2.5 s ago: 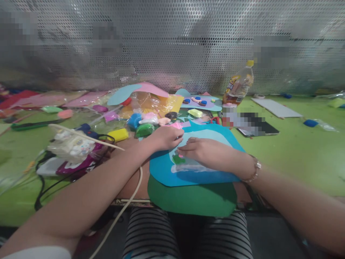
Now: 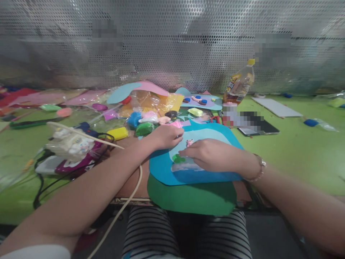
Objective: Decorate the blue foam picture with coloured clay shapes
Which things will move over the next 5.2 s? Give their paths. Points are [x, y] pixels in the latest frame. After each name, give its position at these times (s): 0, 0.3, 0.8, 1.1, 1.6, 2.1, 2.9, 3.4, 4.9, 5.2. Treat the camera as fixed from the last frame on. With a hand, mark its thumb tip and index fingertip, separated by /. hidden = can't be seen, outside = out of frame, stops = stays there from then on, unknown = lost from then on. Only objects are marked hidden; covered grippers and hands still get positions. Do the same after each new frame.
left hand: [181, 139]/[178, 140] [182, 138]/[177, 140] [182, 139]/[177, 140] [181, 139]/[178, 140] [181, 139]/[177, 140] [181, 139]/[178, 140] [180, 142]/[187, 139] [178, 139]/[181, 137] stops
right hand: [193, 157]/[183, 159] [193, 160]/[185, 161] [189, 154]/[182, 157] [189, 159]/[179, 160] [190, 159]/[180, 160] [192, 157]/[185, 158] [182, 154]/[176, 145] [180, 155]/[173, 133] [182, 152]/[172, 134] [183, 151]/[172, 133]

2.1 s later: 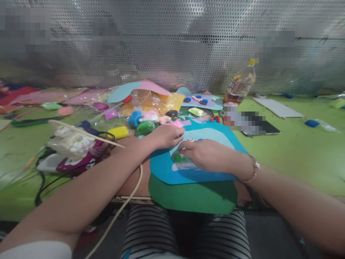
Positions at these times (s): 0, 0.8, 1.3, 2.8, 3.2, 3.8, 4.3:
left hand: [182, 139]/[178, 140] [180, 142]/[187, 139] [178, 138]/[181, 137] [176, 138]/[181, 137] [177, 140]/[181, 138] [179, 130]/[174, 124] [179, 134]/[174, 127]
right hand: [192, 156]/[185, 157] [182, 154]/[176, 144] [180, 154]/[173, 132] [182, 151]/[173, 133] [183, 150]/[172, 133] [195, 135]/[186, 122] [194, 137]/[185, 129]

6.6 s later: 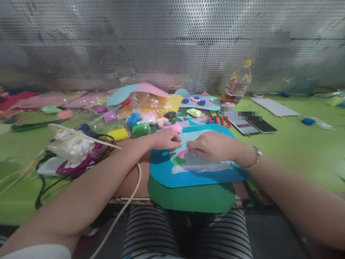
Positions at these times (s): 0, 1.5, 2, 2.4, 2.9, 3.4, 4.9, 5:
left hand: [179, 147]/[170, 145] [183, 157]/[175, 151] [182, 161]/[173, 150] [182, 161]/[172, 150] [186, 149]/[174, 150] [187, 145]/[175, 150] [184, 151]/[174, 144] [184, 150]/[176, 143]
right hand: [192, 151]/[200, 154] [191, 152]/[201, 156] [192, 155]/[205, 159] [194, 154]/[206, 158] [191, 151]/[199, 155] [191, 147]/[197, 151] [190, 145]/[180, 146] [189, 146]/[179, 147]

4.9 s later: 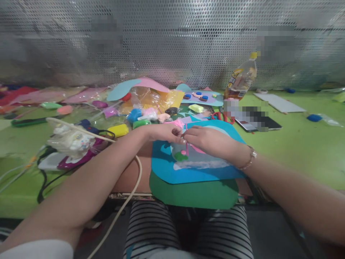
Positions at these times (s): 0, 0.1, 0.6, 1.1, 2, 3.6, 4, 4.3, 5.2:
left hand: [185, 147]/[176, 140] [186, 146]/[178, 139] [183, 150]/[183, 136] [182, 150]/[182, 136] [183, 151]/[183, 136] [185, 152]/[182, 137] [186, 152]/[183, 137] [187, 147]/[187, 139] [187, 145]/[180, 146]
right hand: [192, 141]/[181, 142] [191, 142]/[181, 143] [185, 146]/[180, 147] [185, 145]/[180, 147] [185, 146]/[181, 146] [185, 148]/[182, 147] [185, 148]/[182, 147] [185, 144]/[182, 143] [193, 146]/[196, 152]

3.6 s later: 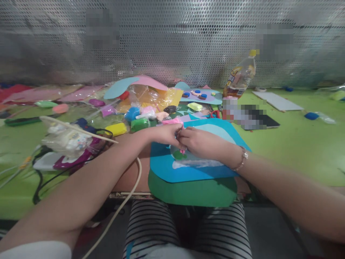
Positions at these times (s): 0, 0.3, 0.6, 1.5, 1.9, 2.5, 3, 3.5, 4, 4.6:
left hand: [184, 150]/[181, 136] [185, 150]/[182, 136] [186, 145]/[186, 138] [186, 143]/[179, 144] [184, 147]/[180, 146] [183, 148]/[182, 147] [181, 149]/[180, 148] stops
right hand: [184, 146]/[181, 145] [184, 147]/[181, 146] [184, 143]/[181, 141] [192, 145]/[196, 150] [192, 148]/[195, 154] [191, 148]/[194, 153] [192, 148]/[195, 153] [192, 149]/[194, 152] [192, 150]/[193, 151] [192, 150]/[192, 150]

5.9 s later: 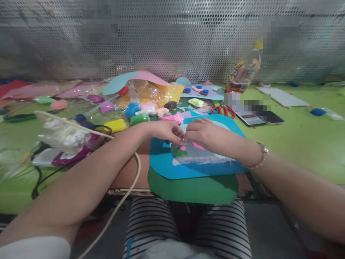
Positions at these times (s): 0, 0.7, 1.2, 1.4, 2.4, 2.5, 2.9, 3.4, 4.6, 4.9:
small pink clay strip: [184, 143] [184, 143] [186, 142] [186, 141] [190, 140] stops
right hand: [194, 138]/[191, 144] [194, 138]/[190, 145] [196, 138]/[194, 145] [195, 139]/[194, 145] [197, 135]/[193, 139] stops

